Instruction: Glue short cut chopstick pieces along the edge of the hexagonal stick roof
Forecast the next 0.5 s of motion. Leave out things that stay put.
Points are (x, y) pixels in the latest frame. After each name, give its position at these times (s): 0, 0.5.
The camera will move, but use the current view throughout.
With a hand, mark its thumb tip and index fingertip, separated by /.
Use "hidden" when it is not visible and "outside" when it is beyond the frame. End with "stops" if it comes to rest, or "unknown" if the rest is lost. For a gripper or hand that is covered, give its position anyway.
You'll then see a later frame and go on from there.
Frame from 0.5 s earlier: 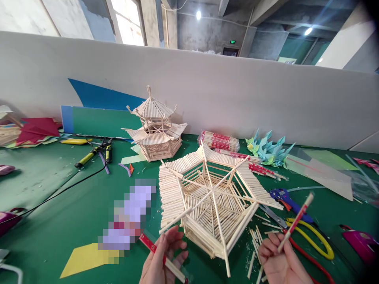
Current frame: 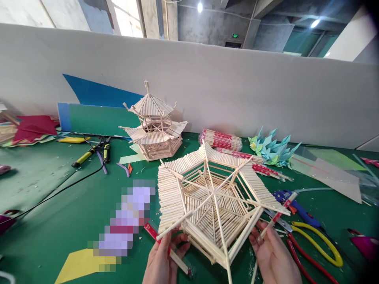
hexagonal stick roof structure: (213, 201) (213, 192)
chopstick pair in red wrapper: (166, 247) (170, 224)
chopstick pair in red wrapper: (270, 226) (267, 212)
left hand: (173, 229)/(176, 226) (175, 209)/(180, 205)
right hand: (268, 221)/(262, 221) (263, 213)/(258, 212)

